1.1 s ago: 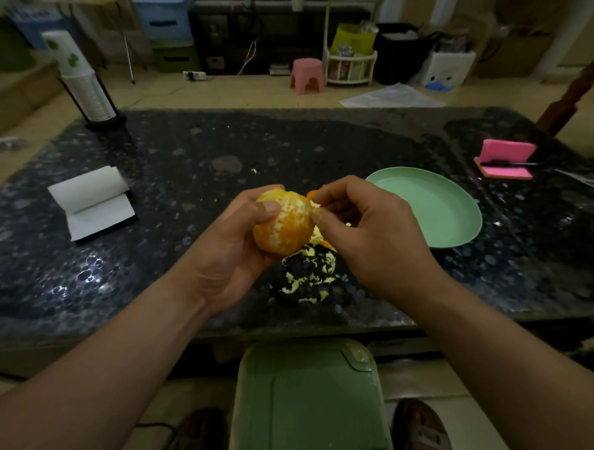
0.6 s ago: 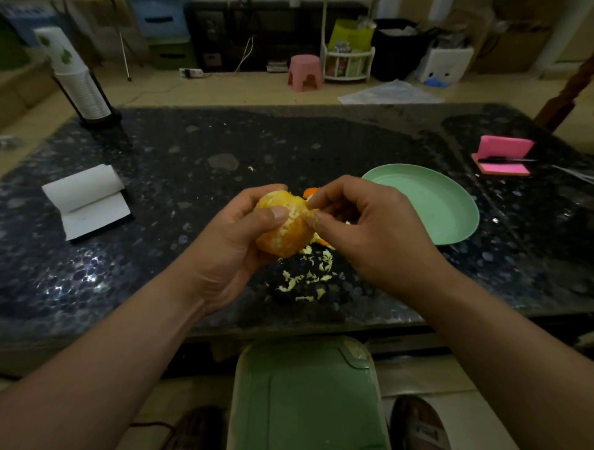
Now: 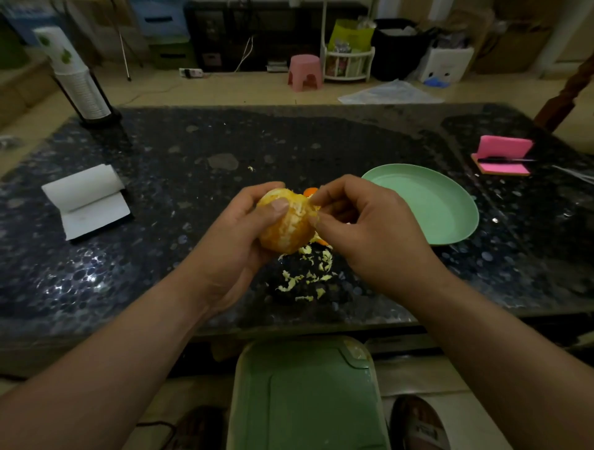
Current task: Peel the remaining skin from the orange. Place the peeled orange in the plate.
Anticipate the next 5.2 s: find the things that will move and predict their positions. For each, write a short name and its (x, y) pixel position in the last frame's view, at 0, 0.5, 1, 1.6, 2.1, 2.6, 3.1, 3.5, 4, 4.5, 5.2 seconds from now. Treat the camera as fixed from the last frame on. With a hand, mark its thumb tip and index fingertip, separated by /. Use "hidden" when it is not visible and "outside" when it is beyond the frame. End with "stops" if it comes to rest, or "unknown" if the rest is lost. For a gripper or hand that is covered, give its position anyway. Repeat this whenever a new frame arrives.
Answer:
peeled orange: (286, 221) (281, 217) (278, 218) (280, 221) (279, 222) (279, 226) (279, 229) (274, 220) (268, 226) (273, 219) (424, 179)
left hand: (288, 204)/(285, 190) (285, 205)/(278, 183) (280, 201)/(274, 192) (278, 194)/(276, 198) (281, 200)/(271, 198) (293, 207)/(272, 196) (289, 204)/(281, 206) (267, 197)/(275, 199) (252, 197)/(279, 212) (250, 203)/(286, 216) (289, 200)/(298, 212)
right hand: (316, 216)/(313, 207) (308, 215)/(304, 203) (305, 221)/(300, 207) (300, 230)/(296, 208) (301, 222)/(300, 204) (306, 223)/(313, 226) (302, 225)/(310, 227) (297, 238)/(303, 245) (298, 231)/(301, 231) (292, 240)/(300, 189) (402, 181)/(421, 166)

